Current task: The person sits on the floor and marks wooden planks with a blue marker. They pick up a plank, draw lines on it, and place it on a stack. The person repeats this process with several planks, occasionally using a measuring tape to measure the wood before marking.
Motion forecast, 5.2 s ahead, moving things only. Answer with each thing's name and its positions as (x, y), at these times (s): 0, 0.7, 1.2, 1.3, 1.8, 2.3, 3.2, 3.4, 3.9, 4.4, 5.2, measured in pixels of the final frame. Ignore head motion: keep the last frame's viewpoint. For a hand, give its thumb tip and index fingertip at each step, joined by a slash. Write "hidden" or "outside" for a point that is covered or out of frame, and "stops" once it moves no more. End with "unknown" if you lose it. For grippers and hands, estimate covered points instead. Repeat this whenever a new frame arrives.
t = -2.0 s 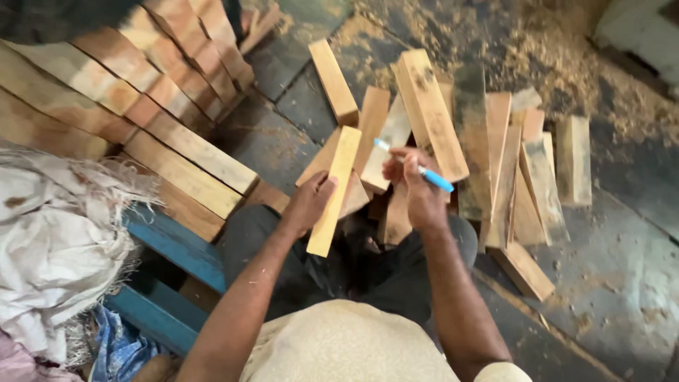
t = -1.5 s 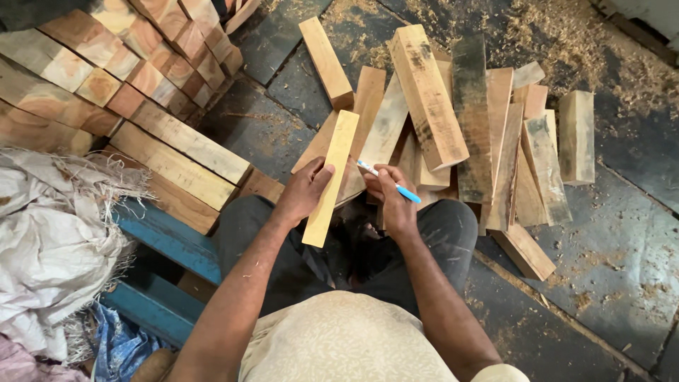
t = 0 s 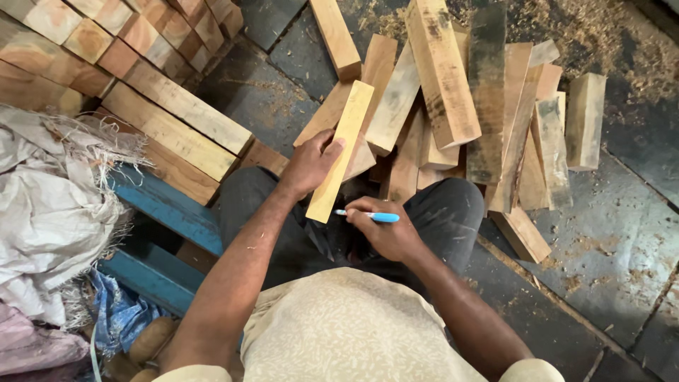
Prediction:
thin yellow wooden strip: (341, 152) (332, 152) (270, 173) (279, 169) (333, 154) (332, 156) (333, 153) (335, 154) (334, 155) (272, 144) (214, 172)
blue and white marker: (369, 215) (387, 206) (372, 145) (371, 157) (364, 168) (397, 146) (384, 146) (384, 147) (377, 165) (322, 237) (355, 158)
thick reddish-brown wooden block: (358, 162) (358, 162) (345, 162) (344, 157) (352, 156) (348, 160) (348, 160) (348, 160) (348, 160) (348, 160) (369, 176)
left hand: (342, 141)/(339, 133) (330, 142)/(334, 135) (258, 162)/(273, 161) (268, 162)/(282, 158) (331, 143)/(335, 142) (333, 144)/(333, 139) (335, 144)/(335, 141) (335, 145)/(334, 143) (335, 145)/(333, 141) (260, 139)/(269, 137) (191, 168)/(209, 159)
right hand: (352, 216)/(350, 212) (365, 204)/(364, 202) (353, 184)/(360, 130) (337, 184)/(367, 139) (331, 177)/(368, 151) (386, 139)/(379, 129) (370, 140)/(367, 131) (369, 142)/(366, 133) (363, 162)/(361, 155) (320, 241)/(320, 239) (347, 174)/(357, 150)

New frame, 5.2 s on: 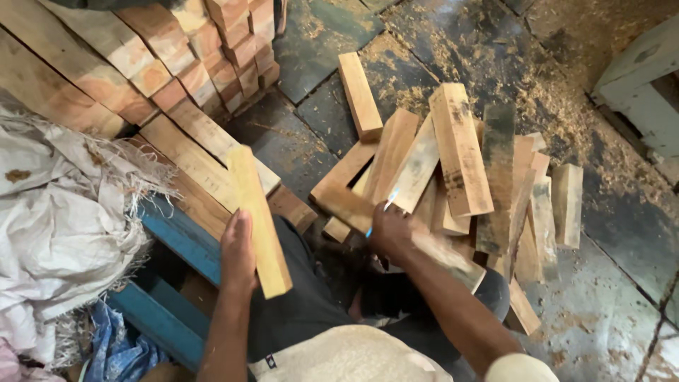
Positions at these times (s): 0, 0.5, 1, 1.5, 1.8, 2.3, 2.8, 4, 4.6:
thin yellow wooden strip: (260, 221) (285, 224) (354, 205) (362, 205) (360, 204) (360, 200) (360, 199) (319, 204) (355, 204)
blue and white marker: (380, 215) (370, 221) (371, 221) (387, 223) (422, 202) (405, 197) (403, 196) (388, 215) (377, 219)
thick reddish-brown wooden block: (401, 236) (359, 205) (369, 204) (376, 208) (376, 208) (376, 208) (376, 208) (363, 205) (369, 206)
left hand: (242, 216)/(255, 208) (272, 215)/(284, 205) (353, 195)/(356, 197) (363, 196)/(365, 192) (364, 195)/(364, 189) (362, 192)/(360, 190) (363, 191)/(362, 189) (310, 196)/(318, 197) (357, 194)/(360, 193)
right hand: (372, 230)/(382, 208) (339, 231)/(367, 208) (338, 228)/(371, 215) (378, 218)/(387, 206) (411, 195)/(403, 187) (391, 191)/(389, 183) (390, 189)/(387, 182) (353, 229)/(393, 200) (353, 226)/(389, 206)

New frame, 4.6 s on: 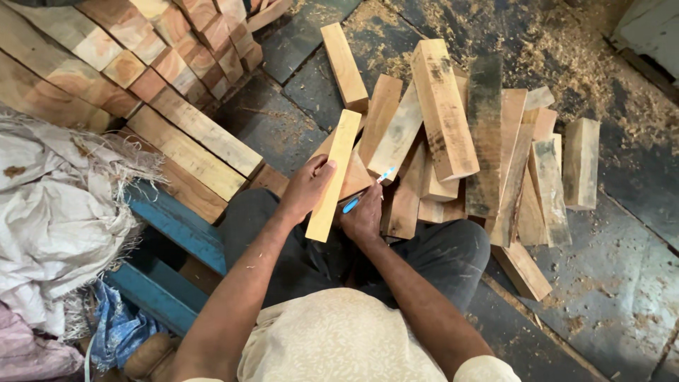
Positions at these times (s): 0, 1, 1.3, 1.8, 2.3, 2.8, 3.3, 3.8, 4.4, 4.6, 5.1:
thin yellow wooden strip: (333, 175) (341, 174) (342, 173) (342, 173) (341, 173) (337, 176) (258, 221) (244, 218) (250, 221) (263, 224) (275, 220)
blue and white marker: (365, 192) (394, 169) (392, 167) (382, 175) (388, 161) (386, 228) (367, 191) (599, 104) (325, 134) (285, 161) (292, 157)
thick reddish-brown wooden block: (354, 178) (358, 181) (358, 181) (358, 181) (358, 181) (358, 181) (351, 173) (550, 117) (544, 106) stops
thick pale wooden block: (207, 132) (207, 132) (207, 132) (207, 132) (207, 132) (207, 132) (207, 132) (207, 132) (207, 132) (215, 133) (229, 133)
left hand: (334, 164)/(339, 164) (344, 163)/(345, 163) (344, 163)/(345, 159) (345, 164)/(344, 159) (344, 163)/(341, 157) (332, 164)/(335, 167) (248, 210)/(258, 204) (231, 209)/(243, 212) (235, 219)/(248, 213) (246, 218)/(260, 218) (264, 218)/(269, 210)
right hand: (341, 200)/(376, 178) (384, 162)/(380, 154) (380, 161)/(378, 153) (370, 169)/(370, 160) (368, 167)/(367, 176) (362, 227)/(370, 214) (333, 197)/(368, 175) (546, 103)/(615, 77) (318, 132)/(315, 128) (266, 181)/(281, 155) (277, 173)/(285, 162)

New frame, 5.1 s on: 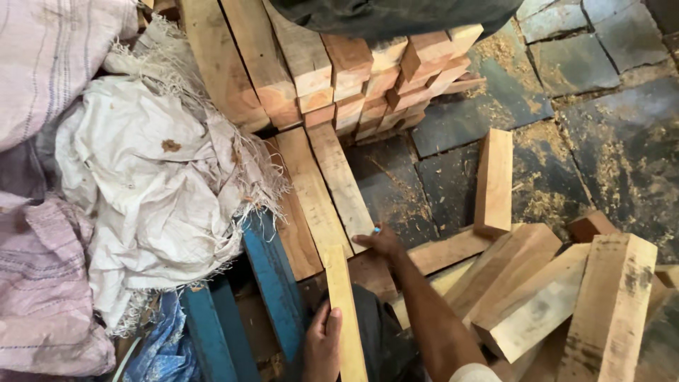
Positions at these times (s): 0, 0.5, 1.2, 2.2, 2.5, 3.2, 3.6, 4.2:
thin yellow wooden strip: (344, 315) (344, 321) (342, 316) (348, 316) (345, 321) (341, 316) (389, 335) (442, 329)
blue and white marker: (377, 230) (373, 228) (378, 225) (382, 222) (393, 226) (487, 336) (462, 298) (468, 335)
thick pale wooden block: (342, 186) (341, 185) (343, 186) (344, 185) (355, 191) (440, 346) (442, 344) (456, 337)
left hand: (336, 310)/(341, 296) (337, 312)/(342, 299) (334, 310)/(339, 299) (341, 307)/(349, 300) (334, 307)/(344, 301) (333, 303)/(343, 306) (386, 329)/(391, 324) (451, 325)/(445, 312)
right hand: (355, 239)/(365, 227) (345, 244)/(368, 220) (355, 246)/(374, 224) (350, 245)/(380, 217) (361, 244)/(393, 232) (467, 358)/(491, 344) (425, 309)/(460, 298) (450, 324)/(462, 321)

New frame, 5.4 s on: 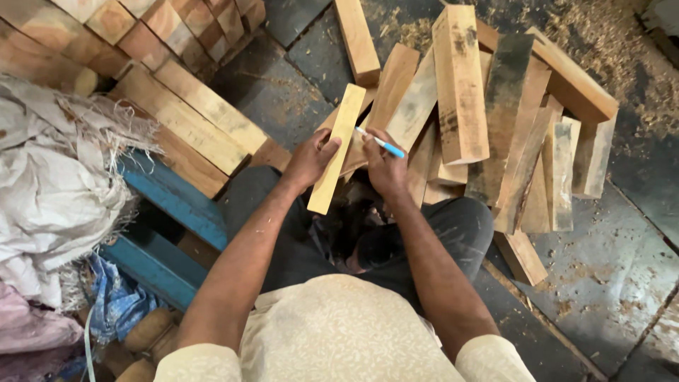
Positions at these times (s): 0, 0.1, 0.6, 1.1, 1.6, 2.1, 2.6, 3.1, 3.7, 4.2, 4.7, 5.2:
thin yellow wooden strip: (336, 149) (337, 149) (336, 151) (338, 168) (350, 194) (341, 177) (323, 176) (321, 166) (337, 167) stops
blue and white marker: (382, 143) (381, 143) (371, 193) (393, 129) (379, 183) (392, 186) (384, 182) (382, 177) (400, 160) (382, 159) (381, 161) (358, 235)
thick pale wooden block: (354, 156) (354, 156) (354, 156) (354, 156) (362, 209) (368, 190) (361, 175) (352, 165) (356, 171) stops
left hand: (338, 140)/(336, 134) (338, 140)/(337, 135) (337, 139)/(336, 133) (343, 158)/(337, 147) (353, 188)/(350, 173) (341, 168)/(342, 164) (315, 161)/(325, 156) (314, 160)/(321, 155) (336, 157)/(338, 155) stops
right hand: (368, 139)/(368, 132) (366, 137)/(366, 130) (351, 192)/(351, 190) (377, 129)/(378, 136) (370, 213)/(370, 165) (353, 206)/(386, 170) (341, 189)/(387, 166) (362, 190)/(379, 168) (391, 154)/(386, 147) (370, 152)/(368, 145) (366, 153)/(366, 145) (345, 238)/(343, 234)

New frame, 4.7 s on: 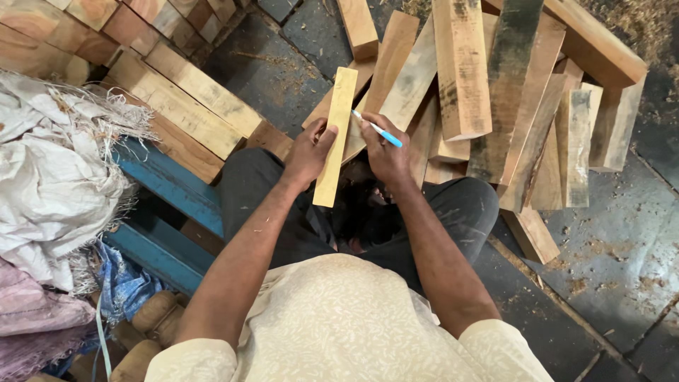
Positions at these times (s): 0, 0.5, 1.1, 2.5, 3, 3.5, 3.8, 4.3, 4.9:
thin yellow wooden strip: (335, 137) (338, 139) (239, 169) (326, 146) (331, 146) (332, 147) (332, 146) (332, 144) (285, 156)
blue and white marker: (380, 131) (360, 207) (313, 136) (361, 161) (395, 135) (377, 134) (375, 134) (361, 207) (349, 129)
thick pale wooden block: (352, 143) (352, 143) (361, 145) (351, 152) (351, 150) (351, 150) (351, 150) (351, 150) (333, 154)
left hand: (334, 128)/(336, 126) (336, 132)/(335, 128) (221, 159)/(230, 147) (322, 138)/(328, 135) (330, 137)/(332, 131) (331, 138)/(333, 137) (330, 137)/(331, 133) (331, 137)/(330, 131) (276, 146)/(286, 147)
right hand: (364, 123)/(364, 115) (346, 210)/(344, 207) (322, 160)/(327, 148) (330, 172)/(356, 154) (382, 130)/(377, 123) (361, 130)/(362, 121) (358, 129)/(359, 120) (347, 209)/(347, 207) (345, 148)/(339, 112)

